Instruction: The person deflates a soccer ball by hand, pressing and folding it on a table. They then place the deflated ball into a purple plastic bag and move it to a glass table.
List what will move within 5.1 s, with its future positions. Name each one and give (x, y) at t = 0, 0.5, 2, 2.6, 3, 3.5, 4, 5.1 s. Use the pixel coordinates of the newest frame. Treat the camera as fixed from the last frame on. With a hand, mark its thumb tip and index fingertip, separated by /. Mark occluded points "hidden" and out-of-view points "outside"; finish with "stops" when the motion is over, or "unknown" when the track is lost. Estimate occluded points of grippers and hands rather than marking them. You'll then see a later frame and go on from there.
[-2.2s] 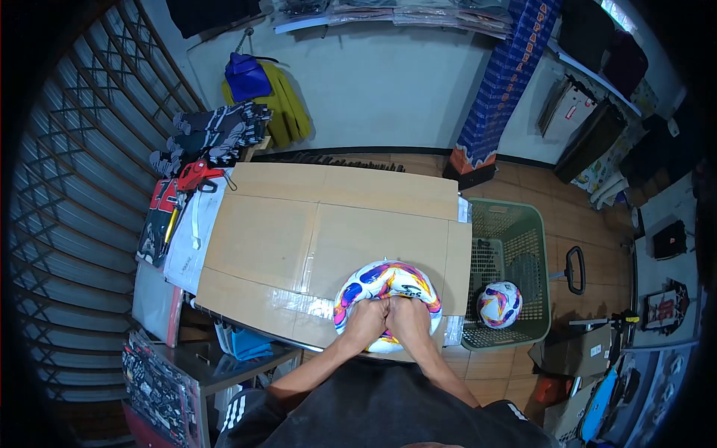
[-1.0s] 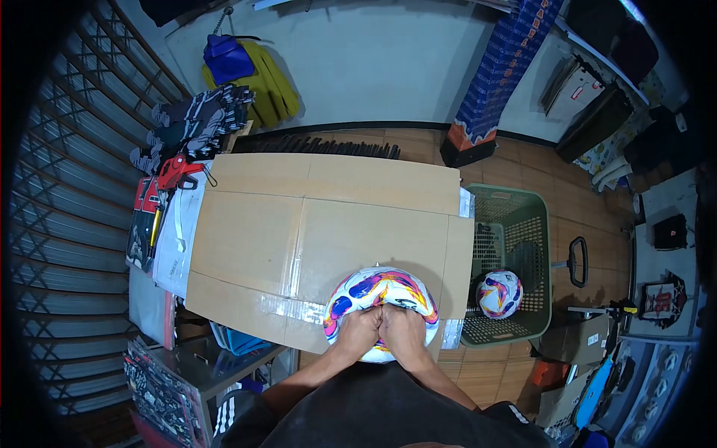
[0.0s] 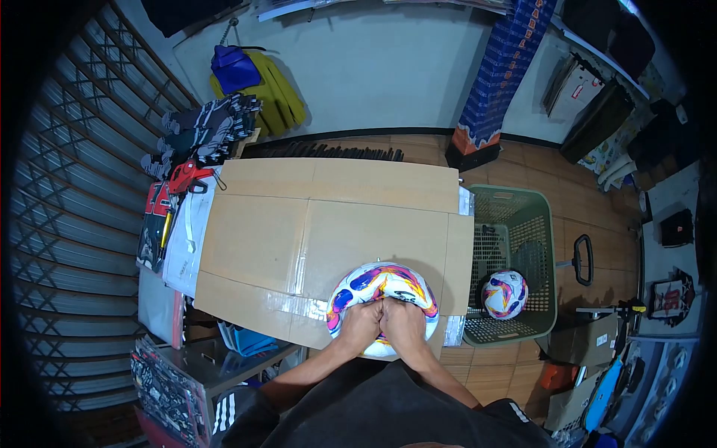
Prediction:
left hand: (385, 315)/(387, 310) (387, 315)/(389, 309) (385, 315)/(388, 310) (376, 322)/(361, 330) (372, 308)/(364, 325) (375, 303)/(376, 322) (377, 307)/(381, 319) (377, 309)/(379, 320)
right hand: (387, 310)/(387, 309) (388, 310)/(388, 311) (391, 310)/(391, 312) (383, 310)/(397, 330) (398, 300)/(394, 321) (393, 301)/(386, 320) stops

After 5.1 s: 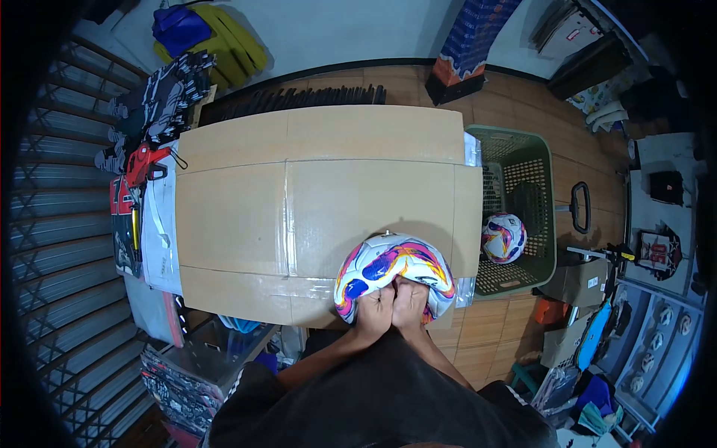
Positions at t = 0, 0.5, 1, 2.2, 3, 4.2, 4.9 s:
left hand: (387, 286)/(390, 297) (389, 281)/(391, 299) (388, 282)/(394, 285) (387, 276)/(390, 284) (383, 277)/(389, 280) stops

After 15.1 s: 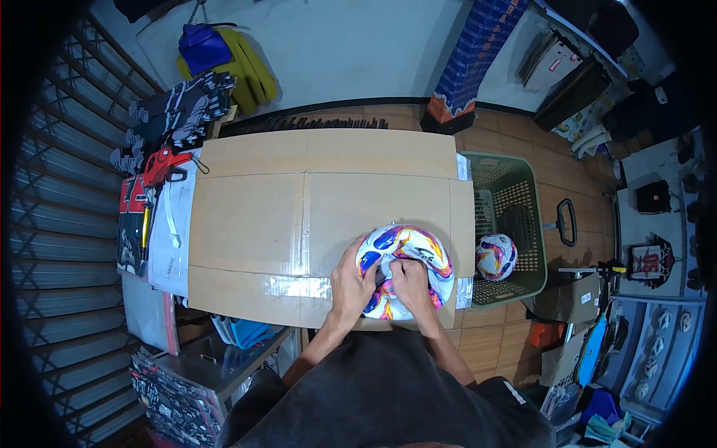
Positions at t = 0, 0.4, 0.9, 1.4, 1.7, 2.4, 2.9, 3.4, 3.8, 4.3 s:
white multicolored soccer ball: (403, 271) (403, 277) (403, 269) (399, 263) (398, 259) (397, 254) stops
left hand: (374, 261)/(366, 238) (394, 321)/(370, 244) (388, 305)/(376, 252) (384, 290)/(378, 252) (386, 282)/(376, 236) (387, 273)/(378, 226) stops
right hand: (395, 262)/(398, 273) (410, 324)/(431, 256) (410, 306)/(437, 252) (413, 291)/(430, 249) (412, 287)/(424, 234) (411, 274)/(422, 232) stops

